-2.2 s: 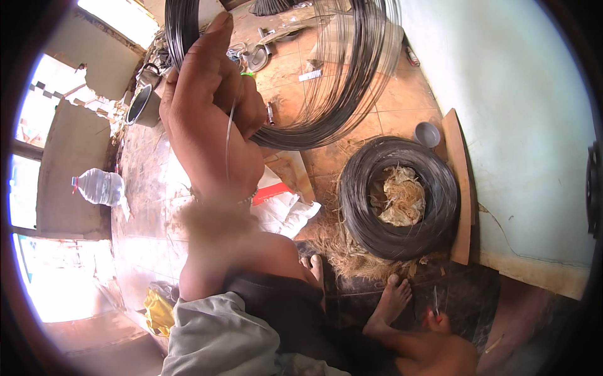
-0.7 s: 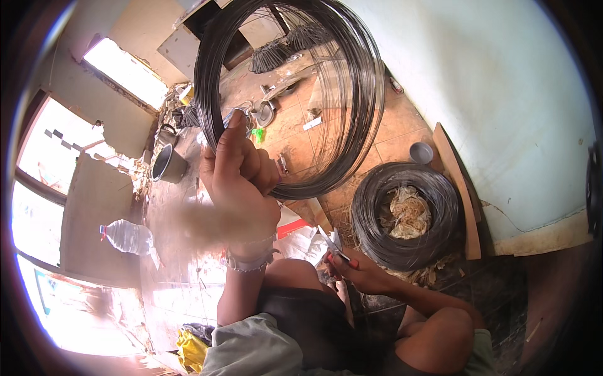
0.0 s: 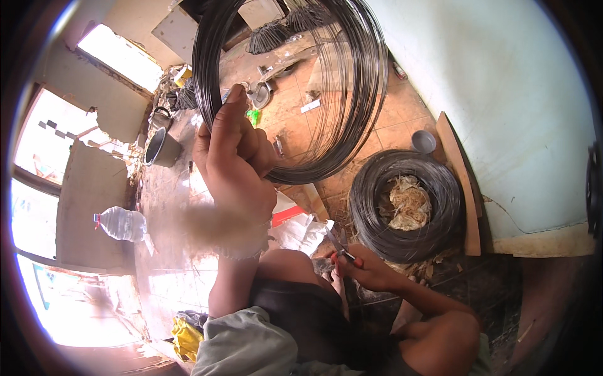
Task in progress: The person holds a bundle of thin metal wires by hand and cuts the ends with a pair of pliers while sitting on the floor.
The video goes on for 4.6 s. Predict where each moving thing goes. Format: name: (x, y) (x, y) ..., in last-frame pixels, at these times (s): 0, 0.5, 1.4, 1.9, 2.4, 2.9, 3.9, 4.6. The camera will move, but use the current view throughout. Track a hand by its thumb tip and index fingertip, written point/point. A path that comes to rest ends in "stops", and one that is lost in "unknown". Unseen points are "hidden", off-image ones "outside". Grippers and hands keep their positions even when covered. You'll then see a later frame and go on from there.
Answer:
small coil of thin black wire: (290, 85) (294, 96) (289, 94) (286, 88) (280, 75) (279, 74) (299, 86) (298, 124)
red-handled pliers: (345, 252) (347, 259) (339, 245) (327, 249) (307, 242) (305, 232) (348, 274) (386, 304)
left hand: (232, 98)/(239, 131) (240, 93)/(242, 133) (224, 108)/(241, 91) (234, 103)/(242, 126) (237, 103)/(243, 131) (235, 103)/(240, 135) (218, 117)/(235, 95) (227, 108)/(247, 93)
right hand: (339, 260)/(331, 263) (344, 271)/(328, 264) (341, 264)/(329, 245) (327, 264)/(318, 254) (309, 250)/(301, 244) (301, 243)/(296, 238) (359, 283)/(354, 271) (383, 255)/(383, 248)

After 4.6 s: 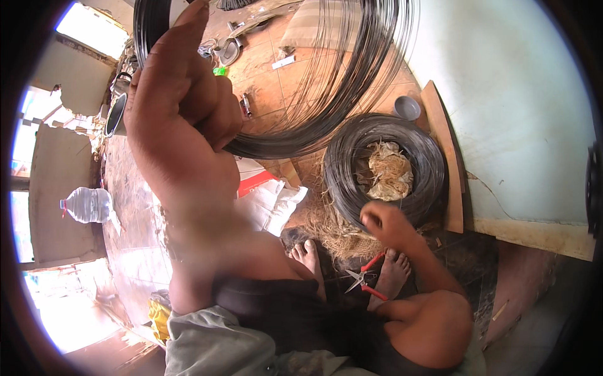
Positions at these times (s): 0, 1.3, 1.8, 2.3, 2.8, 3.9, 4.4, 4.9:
small coil of thin black wire: (278, 61) (344, 24) (384, 38) (410, 86) (386, 74) (381, 113) (413, 86) (415, 106)
left hand: (170, 38)/(204, 18) (262, 48)/(271, 64) (321, 55)/(313, 85) (325, 89)/(306, 114) (323, 122)/(308, 131) (354, 103)/(333, 137) (383, 84)/(371, 80) (381, 111)/(370, 71)
right hand: (364, 227)/(363, 219) (464, 109)/(424, 110) (557, 258)/(542, 262) (471, 20)/(443, 64) (457, 13)/(467, 35) (380, 59)/(361, 73) (413, 86)/(395, 107) (438, 163)/(440, 165)

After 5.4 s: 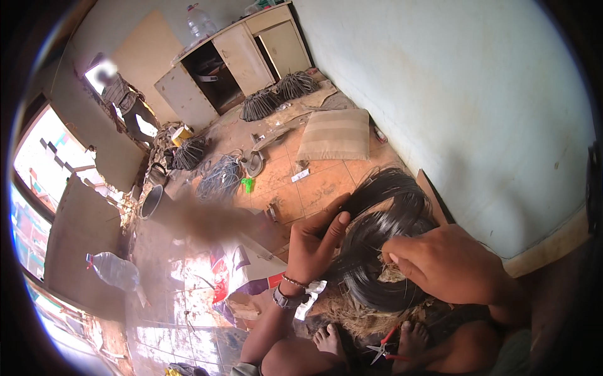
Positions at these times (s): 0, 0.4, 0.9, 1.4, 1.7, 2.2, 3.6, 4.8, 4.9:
small coil of thin black wire: (382, 211) (376, 226) (367, 221) (361, 212) (353, 209) (353, 218) (361, 211) (365, 210) (372, 205)
left hand: (349, 220)/(348, 200) (367, 227)/(369, 206) (346, 224)/(347, 218) (336, 208)/(345, 232) (319, 199)/(328, 221) (335, 206)/(340, 226) (332, 217)/(341, 231) (347, 223)/(355, 230) (347, 223)/(357, 229)
right hand: (398, 263)/(402, 260) (387, 199)/(384, 198) (378, 200)/(384, 199) (365, 224)/(375, 220) (392, 184)/(396, 182) (359, 224)/(365, 221) (369, 243)/(372, 245) (368, 226)/(363, 238) (373, 226)/(366, 234)

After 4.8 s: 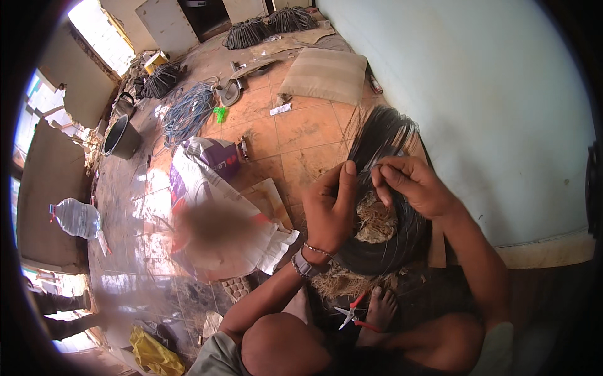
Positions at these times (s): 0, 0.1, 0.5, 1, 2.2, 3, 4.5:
small coil of thin black wire: (379, 155) (385, 151) (381, 158) (370, 154) (377, 151) (393, 161) (329, 164)
left hand: (354, 167)/(358, 178) (354, 166)/(361, 177) (352, 172)/(353, 175) (350, 167)/(360, 191) (348, 177)/(352, 175) (362, 177)/(362, 172) (293, 174)/(300, 144)
right hand: (383, 176)/(372, 190) (382, 176)/(371, 184) (369, 221)/(370, 225) (382, 212)/(386, 208) (384, 179)/(377, 185) (393, 199)/(388, 208) (362, 322)/(359, 303)

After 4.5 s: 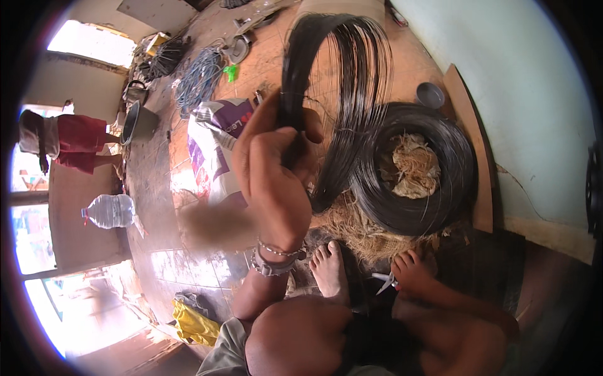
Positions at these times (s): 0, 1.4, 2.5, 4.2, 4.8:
small coil of thin black wire: (334, 108) (327, 104) (365, 109) (275, 158) (190, 338)
red-handled pliers: (394, 279) (423, 229) (392, 178) hidden hidden
left hand: (280, 131)/(292, 87) (348, 141)/(333, 106) (365, 197)/(363, 115) (162, 174)/(163, 172) (158, 359)/(191, 343)
right hand: (398, 287)/(395, 266) (409, 247)/(411, 225) (377, 175)/(363, 176) (360, 118)/(333, 122) (159, 313)/(180, 298)

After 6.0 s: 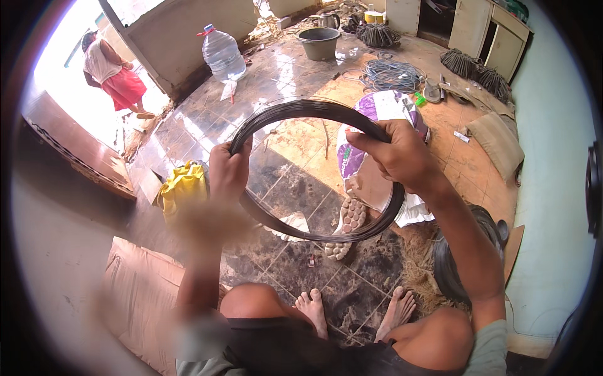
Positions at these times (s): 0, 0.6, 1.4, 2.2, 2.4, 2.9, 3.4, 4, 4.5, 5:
small coil of thin black wire: (317, 170) (288, 166) (303, 176) (354, 166) (369, 181) (333, 190) (316, 191) (297, 204) (297, 195) (300, 205)
red-handled pliers: hidden hidden hidden hidden (455, 339) (414, 356) (398, 329) (348, 244) (322, 227) (306, 226)
left hand: (248, 138)/(244, 159) (243, 153)/(230, 163) (274, 157)/(260, 161) (314, 140)/(299, 148) (328, 163)/(311, 164) (276, 193)/(290, 172) (311, 177)/(303, 181) (293, 185)/(294, 201) (293, 202)/(290, 194) (294, 214)/(291, 200)
right hand: (351, 138)/(365, 157) (316, 157)/(328, 155) (308, 159)/(315, 154) (385, 147)/(390, 147) (410, 193)/(421, 159) (401, 359)/(431, 356) (430, 349)/(447, 344) (367, 265)/(355, 246) (334, 251)/(329, 242) (322, 248)/(319, 242)

